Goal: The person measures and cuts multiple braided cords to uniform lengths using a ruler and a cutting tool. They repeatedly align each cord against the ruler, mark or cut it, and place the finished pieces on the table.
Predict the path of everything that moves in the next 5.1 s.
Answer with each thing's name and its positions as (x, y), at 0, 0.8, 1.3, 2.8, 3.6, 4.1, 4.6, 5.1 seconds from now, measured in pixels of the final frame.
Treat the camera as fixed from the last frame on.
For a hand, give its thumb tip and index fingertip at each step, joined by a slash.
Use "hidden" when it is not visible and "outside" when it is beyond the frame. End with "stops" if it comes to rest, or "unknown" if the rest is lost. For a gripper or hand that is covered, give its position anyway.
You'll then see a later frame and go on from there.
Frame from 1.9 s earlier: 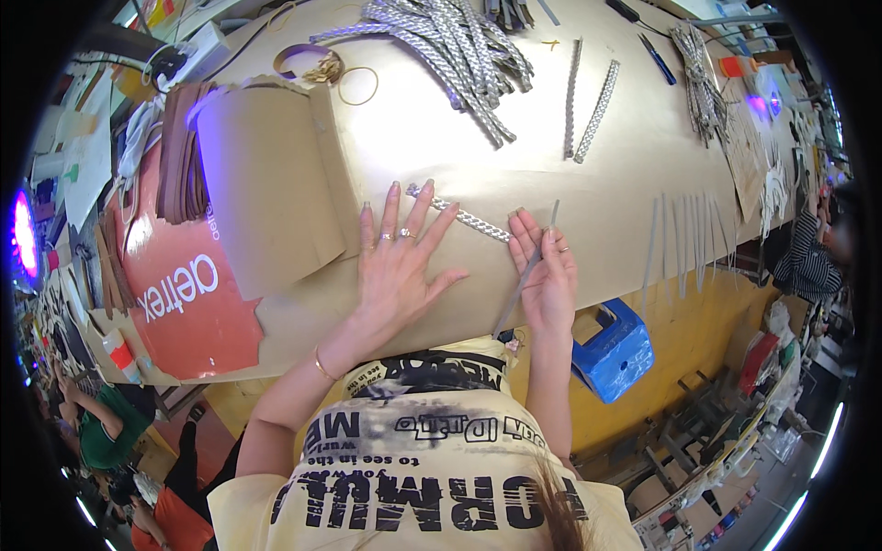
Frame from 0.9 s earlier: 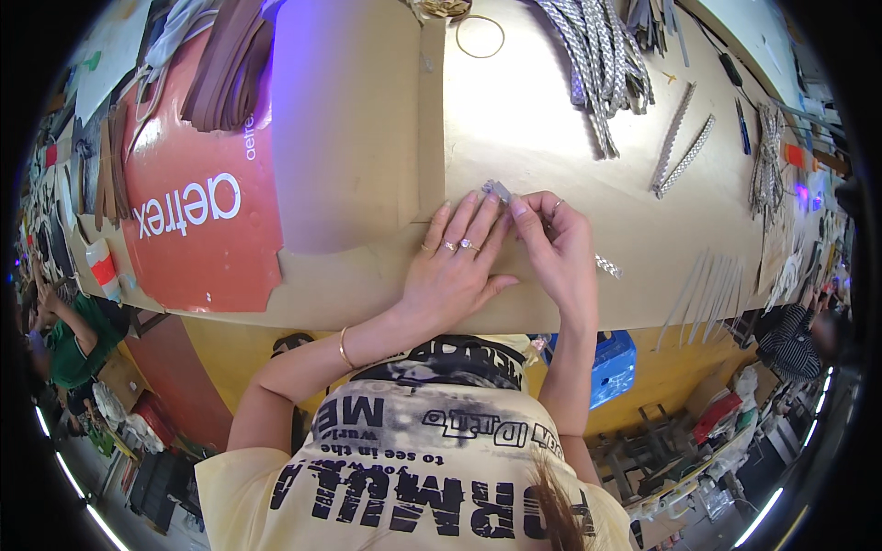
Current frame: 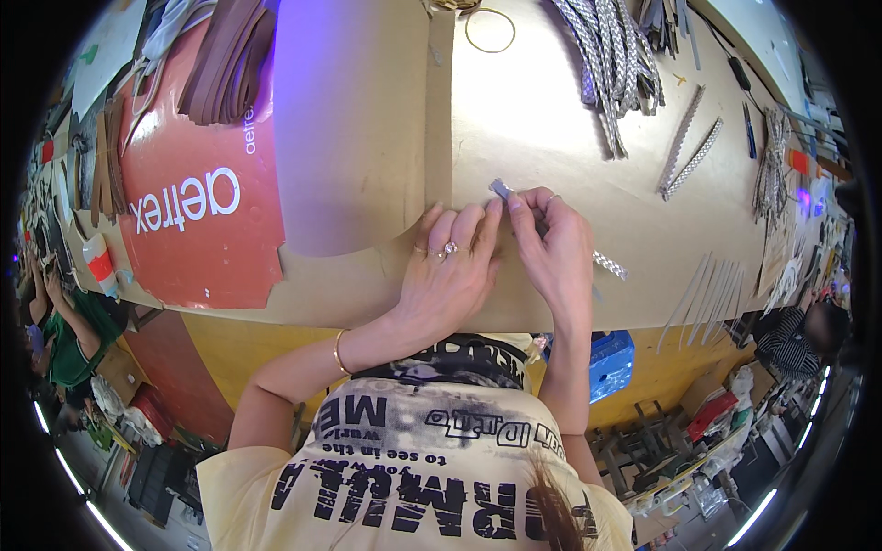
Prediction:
left hand: (491, 263)/(499, 207) (475, 231)/(494, 184) (473, 232)/(489, 182) (511, 262)/(522, 202) (511, 264)/(530, 211) (511, 264)/(536, 218) (511, 264)/(544, 224) (524, 275)/(554, 230)
right hand: (517, 196)/(515, 208) (536, 214)/(540, 229) (538, 216)/(542, 231) (535, 213)/(539, 223) (556, 228)/(557, 237) (565, 241)/(572, 253) (570, 239)/(577, 251) (578, 251)/(581, 258)

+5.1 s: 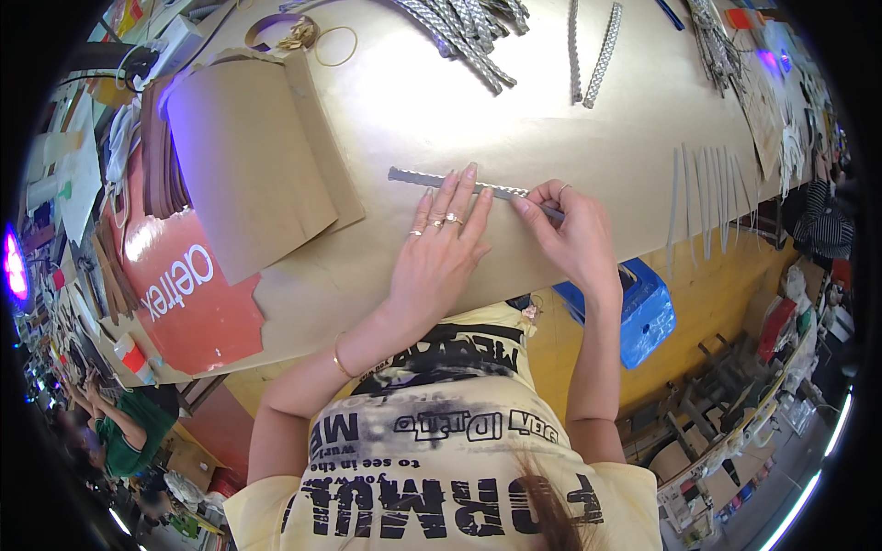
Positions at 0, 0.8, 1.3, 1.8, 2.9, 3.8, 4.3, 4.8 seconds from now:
silver braided cord: (480, 186) (480, 186) (480, 186) (480, 186) (480, 186) (471, 185) (546, 145) (627, 65)
thin gray strip: (480, 190) (477, 192) (476, 196) (475, 197) (467, 198) (470, 189) (545, 145) (627, 65)
left hand: (483, 247)/(488, 190) (499, 251)/(504, 192) (499, 254)/(503, 194) (507, 253)/(517, 197) (527, 256)/(536, 203) (445, 239)/(396, 179) (441, 246)/(410, 193) (451, 246)/(430, 196)
right hand: (520, 200)/(531, 207) (523, 196)/(535, 202) (549, 205)/(552, 213) (551, 205)/(557, 212) (554, 239)/(553, 201) (521, 210)/(539, 178) (561, 182)/(563, 172) (434, 29)/(451, 9)

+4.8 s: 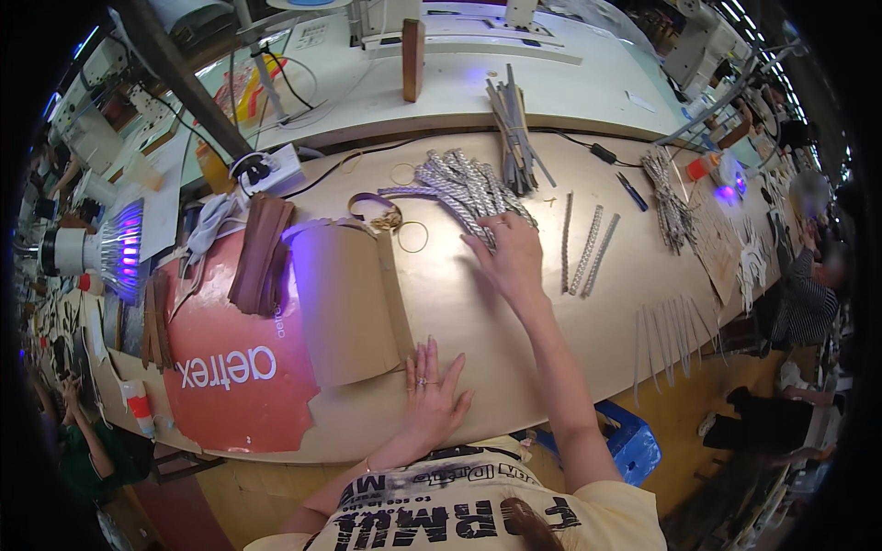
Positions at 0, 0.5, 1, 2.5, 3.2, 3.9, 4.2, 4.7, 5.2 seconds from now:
silver braided cord: hidden (515, 227) (532, 332) (503, 359) stops
thin gray strip: (637, 355) (637, 355) (637, 355) hidden (496, 374) (521, 399) (535, 397) (534, 385) (521, 368)
left hand: (469, 394)/(459, 356) (471, 397)/(470, 367) (482, 373)/(486, 339) (468, 403)/(472, 370) (464, 354)/(477, 351) (464, 388)/(475, 368) (467, 385)/(473, 367) (455, 385)/(453, 369) (462, 390)/(455, 362)
right hand: (477, 235)/(489, 220) (508, 212)/(498, 220) (510, 330)/(513, 317) (620, 330)/(622, 328) (524, 388)/(527, 363) (496, 381)/(495, 382) (495, 377)/(499, 375) (479, 370)/(487, 371) (469, 354)/(477, 361)

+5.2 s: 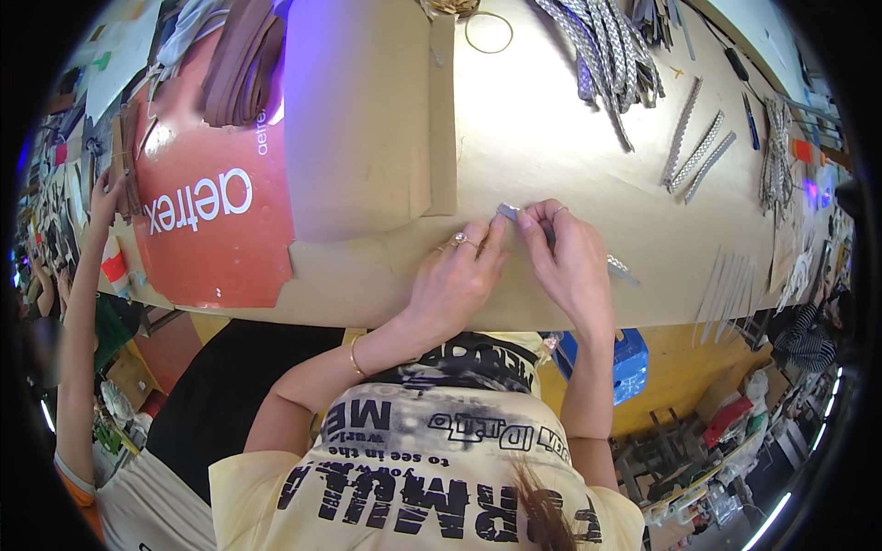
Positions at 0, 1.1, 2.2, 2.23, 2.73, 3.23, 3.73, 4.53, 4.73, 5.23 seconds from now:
thin gray strip: (568, 245) (544, 223) (567, 246) (567, 245) (568, 244) (569, 242) (568, 245) (563, 239) (561, 236) (556, 237)
left hand: (499, 258)/(502, 219) (474, 233)/(475, 197) (496, 259)/(497, 219) (497, 261)/(498, 221) (496, 261)/(499, 220) (493, 264)/(500, 219) (496, 261)/(498, 210) (490, 260)/(491, 209) (491, 262)/(491, 211) (515, 280)/(521, 217)
right hand: (526, 216)/(531, 227) (493, 193)/(501, 193) (526, 216)/(528, 224) (527, 218)/(529, 225) (526, 218)/(530, 228) (522, 217)/(530, 222) (531, 220)/(539, 229) (545, 223)/(553, 235) (544, 220)/(551, 233) (571, 232)/(580, 249)

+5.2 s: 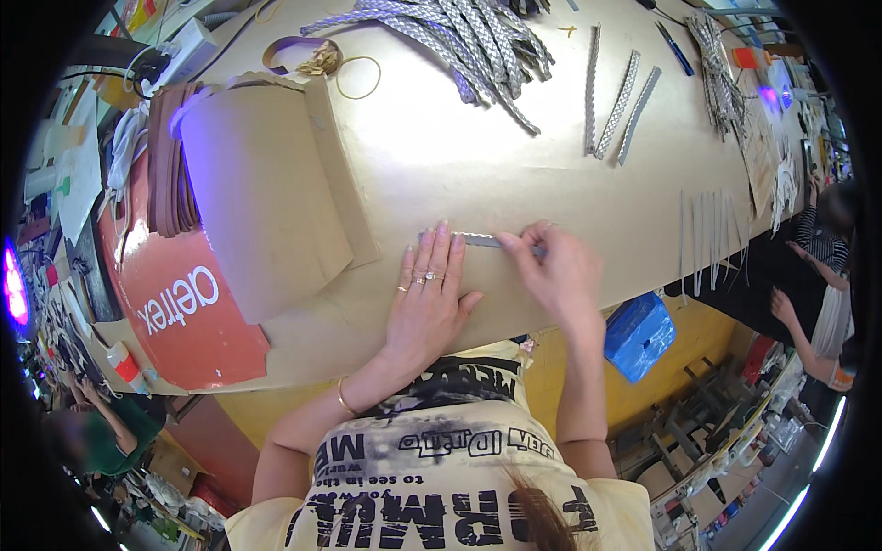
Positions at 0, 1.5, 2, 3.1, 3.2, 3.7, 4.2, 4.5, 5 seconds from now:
silver braided cord: (496, 240) (496, 240) (496, 240) (500, 239) (501, 242) (501, 240) (502, 238) (483, 239) (666, 117)
thin gray strip: (496, 244) (507, 247) (497, 245) (497, 244) (499, 246) (500, 244) (501, 242) (483, 239) (666, 117)
right hand: (507, 235)/(525, 247) (555, 255)/(560, 266) (551, 253)/(563, 265) (571, 262)/(593, 250) (517, 275)/(549, 239) (498, 287)/(553, 246) (529, 276)/(581, 241) (493, 258)/(509, 232) (658, 136)/(677, 137)

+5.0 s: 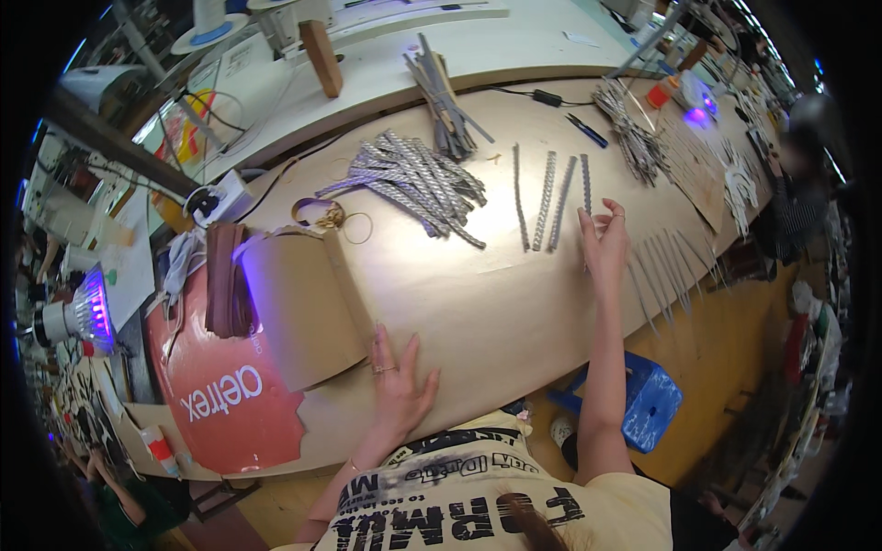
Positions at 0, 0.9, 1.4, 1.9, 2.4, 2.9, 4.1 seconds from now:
silver braided cord: (587, 194) (591, 213) stops
silver braided cord: hidden (434, 234) (457, 316) (467, 335) stops
thin gray strip: (641, 299) (641, 299) (641, 299) (641, 299) hidden hidden (480, 352)
left hand: (435, 371)/(414, 337) (440, 375)/(430, 345) (450, 372)/(441, 336) (453, 376)/(444, 331) (454, 378)/(447, 338) (447, 368)/(448, 341) (449, 386)/(431, 351)
right hand: (584, 212)/(602, 206) (459, 242)/(465, 252) (479, 323)/(482, 332) (629, 266)/(641, 264) (606, 273)/(614, 276) (639, 254)/(656, 259) (449, 346)/(455, 348)

